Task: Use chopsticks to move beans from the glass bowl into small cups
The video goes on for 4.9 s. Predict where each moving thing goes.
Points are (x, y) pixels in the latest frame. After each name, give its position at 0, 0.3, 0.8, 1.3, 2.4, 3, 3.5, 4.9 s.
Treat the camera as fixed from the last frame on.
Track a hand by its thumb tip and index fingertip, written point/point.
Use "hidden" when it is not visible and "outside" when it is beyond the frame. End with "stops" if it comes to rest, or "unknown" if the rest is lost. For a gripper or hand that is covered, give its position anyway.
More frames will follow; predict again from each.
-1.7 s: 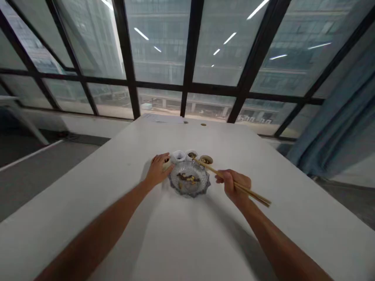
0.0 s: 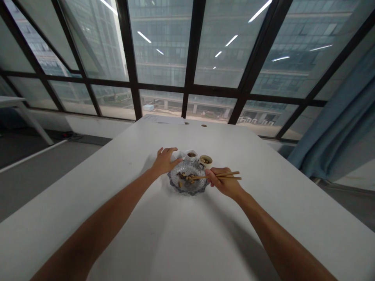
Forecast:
pair of wooden chopsticks: (216, 176) (221, 171) (221, 174) (223, 183) (240, 173) (240, 172) (218, 177) (219, 179)
left hand: (181, 159)/(178, 150) (171, 161)/(169, 152) (168, 164)/(161, 152) (168, 166)/(161, 153) (207, 168)/(207, 150) (197, 158)/(197, 149) (165, 156)/(165, 151) (162, 157)/(163, 154)
right hand: (206, 170)/(209, 183) (221, 160)/(215, 170) (225, 164)/(216, 173) (220, 172)/(211, 179) (235, 164)/(227, 170) (234, 159)/(225, 170) (209, 171)/(211, 182) (209, 173)/(212, 184)

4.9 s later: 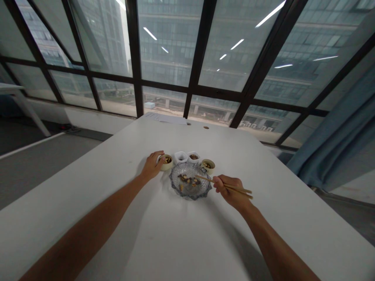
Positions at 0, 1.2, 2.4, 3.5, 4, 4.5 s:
pair of wooden chopsticks: (223, 185) (221, 184) (241, 180) (226, 167) (218, 178) (214, 179)
left hand: (163, 157)/(164, 154) (163, 158)/(165, 154) (170, 165)/(164, 152) (182, 159)/(181, 147) (181, 160)/(180, 151) (167, 159)/(166, 154)
right hand: (213, 178)/(214, 189) (212, 176)/(215, 190) (238, 168)/(226, 177) (220, 158)/(214, 167) (211, 169)/(210, 182) (206, 171)/(209, 186)

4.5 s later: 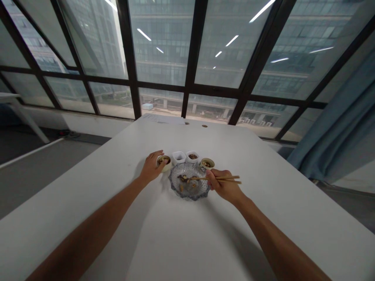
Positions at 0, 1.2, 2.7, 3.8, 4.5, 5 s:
pair of wooden chopsticks: (213, 179) (220, 183) (234, 185) (217, 175) (218, 179) (217, 182)
left hand: (166, 161)/(165, 155) (165, 162)/(166, 157) (179, 163)/(176, 151) (180, 160)/(180, 150) (168, 160)/(167, 154) (166, 162)/(166, 156)
right hand: (205, 171)/(209, 185) (209, 176)/(214, 190) (219, 174)/(215, 183) (209, 167)/(209, 179) (209, 172)/(208, 183) (207, 175)/(209, 187)

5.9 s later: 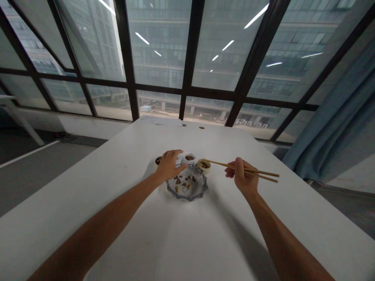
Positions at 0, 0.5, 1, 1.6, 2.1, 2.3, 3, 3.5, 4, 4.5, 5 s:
pair of wooden chopsticks: (241, 169) (241, 167) (221, 175) (213, 182) (214, 181) (211, 184) (215, 178) (213, 183) (211, 184) (223, 174) (223, 180)
left hand: (185, 165)/(183, 153) (205, 171)/(204, 155) (172, 158)/(172, 152) (165, 163)/(164, 157) (165, 164)/(164, 158) (165, 164)/(165, 158) (165, 164)/(165, 158) (165, 164)/(165, 158) (165, 165)/(165, 159) (166, 167)/(163, 157) (177, 160)/(174, 148)
right hand: (237, 157)/(228, 166) (238, 157)/(228, 165) (213, 166)/(213, 179) (203, 176)/(209, 188) (204, 173)/(210, 187) (201, 177)/(209, 190) (206, 169)/(207, 182) (201, 176)/(206, 189) (201, 176)/(205, 189) (218, 164)/(212, 172) (214, 170)/(209, 177)

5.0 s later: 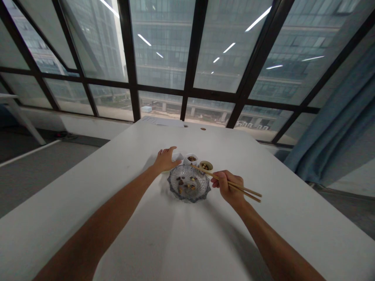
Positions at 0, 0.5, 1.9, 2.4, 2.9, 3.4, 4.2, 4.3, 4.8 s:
pair of wooden chopsticks: (227, 182) (198, 162) (203, 183) (210, 185) (201, 178) (208, 179) (220, 172) (221, 172) (226, 175)
left hand: (179, 161)/(176, 149) (180, 161)/(181, 146) (165, 165)/(165, 158) (166, 166)/(164, 157) (166, 167)/(164, 158) (166, 167)/(165, 158) (167, 168)/(164, 158) (167, 168)/(164, 157) (168, 169)/(163, 155)
right hand: (218, 171)/(212, 178) (193, 160)/(191, 165) (192, 178)/(197, 189) (201, 179)/(201, 188) (189, 174)/(198, 184) (197, 170)/(199, 184) (218, 160)/(213, 170) (219, 160)/(214, 171) (221, 163)/(214, 171)

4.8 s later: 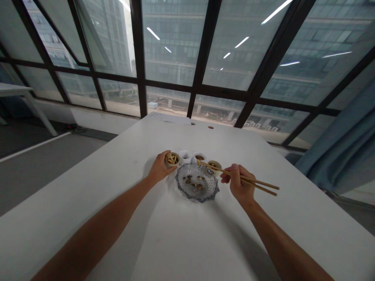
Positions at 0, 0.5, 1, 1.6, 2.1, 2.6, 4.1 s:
pair of wooden chopsticks: (238, 176) (205, 161) (224, 177) (212, 184) (212, 176) (230, 175) (232, 181)
left hand: (175, 166)/(170, 152) (175, 166)/(169, 151) (174, 166)/(168, 152) (174, 166)/(167, 153) (174, 166)/(168, 153) (175, 163)/(168, 151) (194, 162)/(195, 152)
right hand: (233, 164)/(224, 172) (197, 153)/(195, 161) (216, 167)/(214, 177) (199, 174)/(203, 188) (200, 170)/(205, 183) (228, 164)/(221, 173) (222, 173)/(224, 185)

